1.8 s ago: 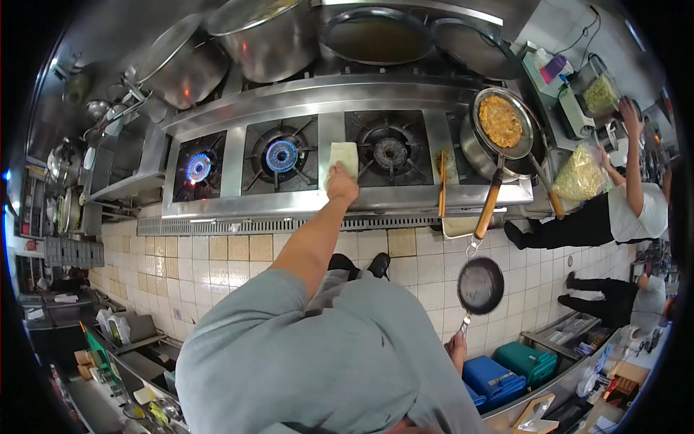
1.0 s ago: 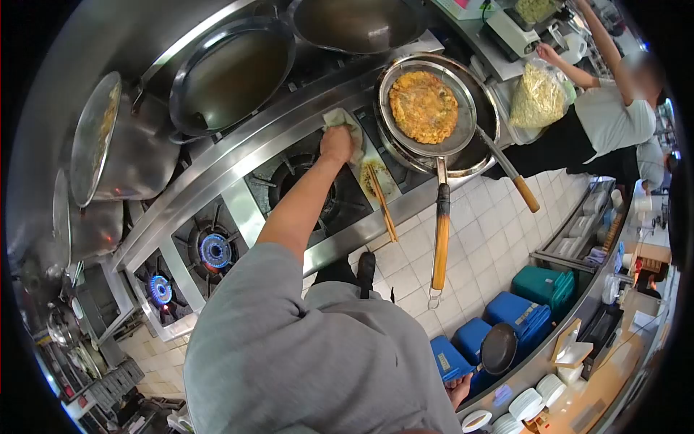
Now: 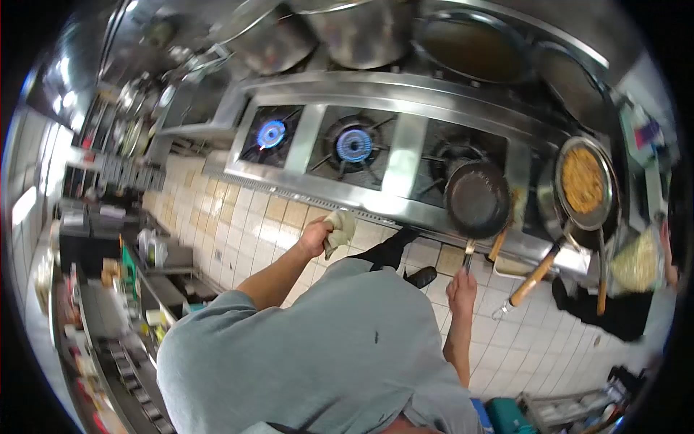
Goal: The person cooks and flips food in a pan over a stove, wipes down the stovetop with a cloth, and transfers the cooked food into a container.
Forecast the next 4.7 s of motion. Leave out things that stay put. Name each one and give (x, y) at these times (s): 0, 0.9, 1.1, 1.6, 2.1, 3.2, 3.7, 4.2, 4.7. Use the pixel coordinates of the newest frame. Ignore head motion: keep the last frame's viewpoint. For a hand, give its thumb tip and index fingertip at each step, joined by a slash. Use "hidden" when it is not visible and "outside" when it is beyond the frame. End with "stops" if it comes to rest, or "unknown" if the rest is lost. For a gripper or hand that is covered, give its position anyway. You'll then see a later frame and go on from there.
pale green wiping cloth: (339, 230) (285, 177) (293, 177) (293, 177) (293, 177) (306, 123) (301, 98) (250, 114) (242, 162)
small black frying pan: (477, 200) (467, 148) stops
left hand: (334, 225)/(341, 216) (262, 183)/(258, 172) (259, 189)/(268, 193) (278, 186)/(277, 185) (337, 201)/(346, 202) (304, 133)/(309, 117) (286, 100)/(293, 99) (238, 124)/(244, 112) (241, 178)/(238, 161)
right hand: (464, 266)/(460, 275) (397, 307)/(407, 311) (386, 311)/(392, 315) (377, 292)/(383, 293) (413, 345)/(418, 347) (399, 295)/(401, 297) (343, 270)/(344, 273) (324, 247)/(327, 250) (343, 293)/(346, 295)

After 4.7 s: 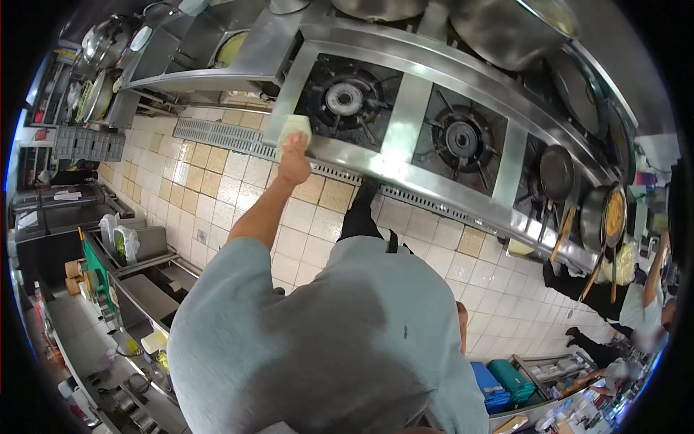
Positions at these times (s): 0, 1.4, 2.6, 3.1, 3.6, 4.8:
pale green wiping cloth: (295, 131) (267, 140) (284, 142) (290, 85) (304, 43) (327, 25)
left hand: (305, 157)/(303, 132) (287, 144)/(267, 136) (308, 151)/(286, 135) (294, 93)/(293, 77) (296, 35)/(296, 30) (331, 10)/(333, 25)
right hand: (453, 299)/(451, 300) (456, 313)/(456, 313) (462, 305)/(461, 303) (445, 293)/(444, 294) (434, 298)/(433, 297) (433, 316)/(430, 316)

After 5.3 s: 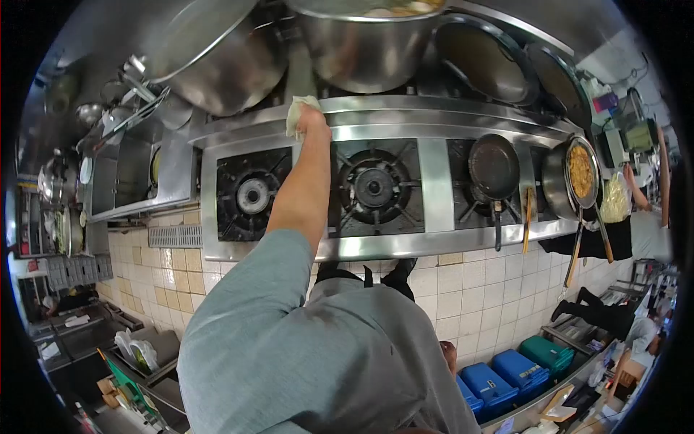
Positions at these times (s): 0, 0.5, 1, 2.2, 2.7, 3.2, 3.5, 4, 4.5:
pale green wiping cloth: (300, 113) (450, 109) (505, 133) (455, 187) (302, 250) (213, 250) (265, 257) (298, 165) (220, 152)
left hand: (302, 101)/(307, 117) (444, 101)/(437, 114) (483, 113)/(486, 113) (449, 201)/(449, 183) (301, 265)/(298, 246) (224, 262)/(208, 245) (273, 274)/(276, 253) (312, 172)/(312, 158) (225, 158)/(224, 152)
right hand: (441, 340)/(441, 338) (471, 343)/(468, 342) (480, 345)/(476, 344) (477, 342)/(475, 342) (491, 280)/(489, 280) (455, 317)/(453, 316) (435, 320)/(434, 319) (435, 328)/(434, 328) (436, 335)/(435, 334)

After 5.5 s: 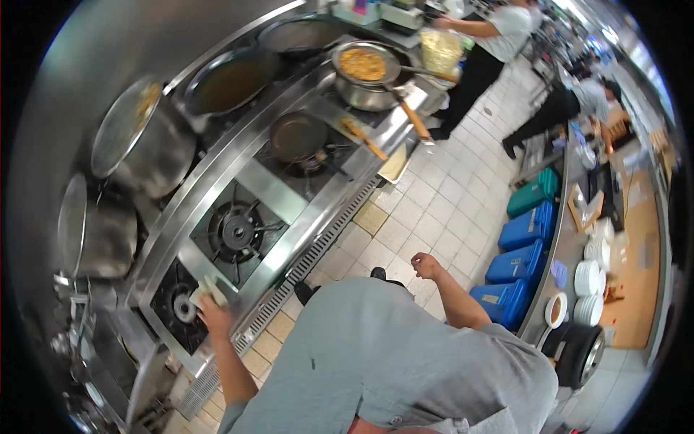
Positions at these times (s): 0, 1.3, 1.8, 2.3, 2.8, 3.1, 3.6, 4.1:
pale green wiping cloth: (207, 294) (236, 297) stops
wire strainer with wooden handle: (365, 64) (366, 64) (405, 81) (570, 206) (579, 264) (572, 262) (572, 256) (582, 237)
round golden omelette: (363, 64) (369, 62) (429, 80) (580, 204) (593, 254) (592, 241) (597, 226) (599, 213)
left hand: (222, 306)/(208, 290) (368, 224)/(368, 217) (395, 216)/(395, 215) (463, 197)/(464, 196) (582, 187)/(588, 184) (603, 188)/(612, 189) (604, 199)/(607, 199) (602, 196)/(603, 198)
right hand: (414, 259)/(412, 260) (431, 110)/(418, 116) (502, 165)/(496, 171) (571, 256)/(568, 261) (574, 257)/(572, 257) (574, 217)/(572, 216) (578, 190)/(575, 191) (582, 191)/(581, 191)

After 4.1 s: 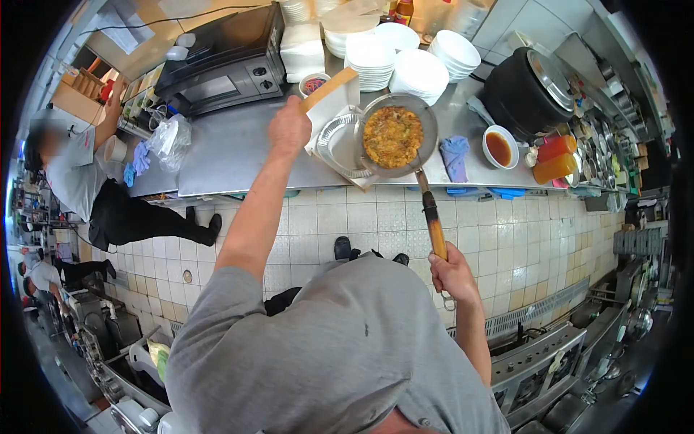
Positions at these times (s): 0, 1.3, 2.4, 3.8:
wire strainer with wooden handle: (396, 135) (382, 115) (565, 177) (584, 340)
round golden omelette: (393, 137) (357, 140) (292, 154) hidden
cardboard takeaway box: (343, 137) (351, 133) (287, 146) hidden
round foil tray: (350, 145) (359, 142) (302, 155) hidden
left hand: (300, 110)/(299, 104) (303, 116)/(291, 102) (243, 158)/(244, 159) (430, 237)/(426, 235)
right hand: (433, 254)/(436, 257) (430, 236)/(439, 235) (504, 274)/(503, 280) (543, 349)/(539, 351)

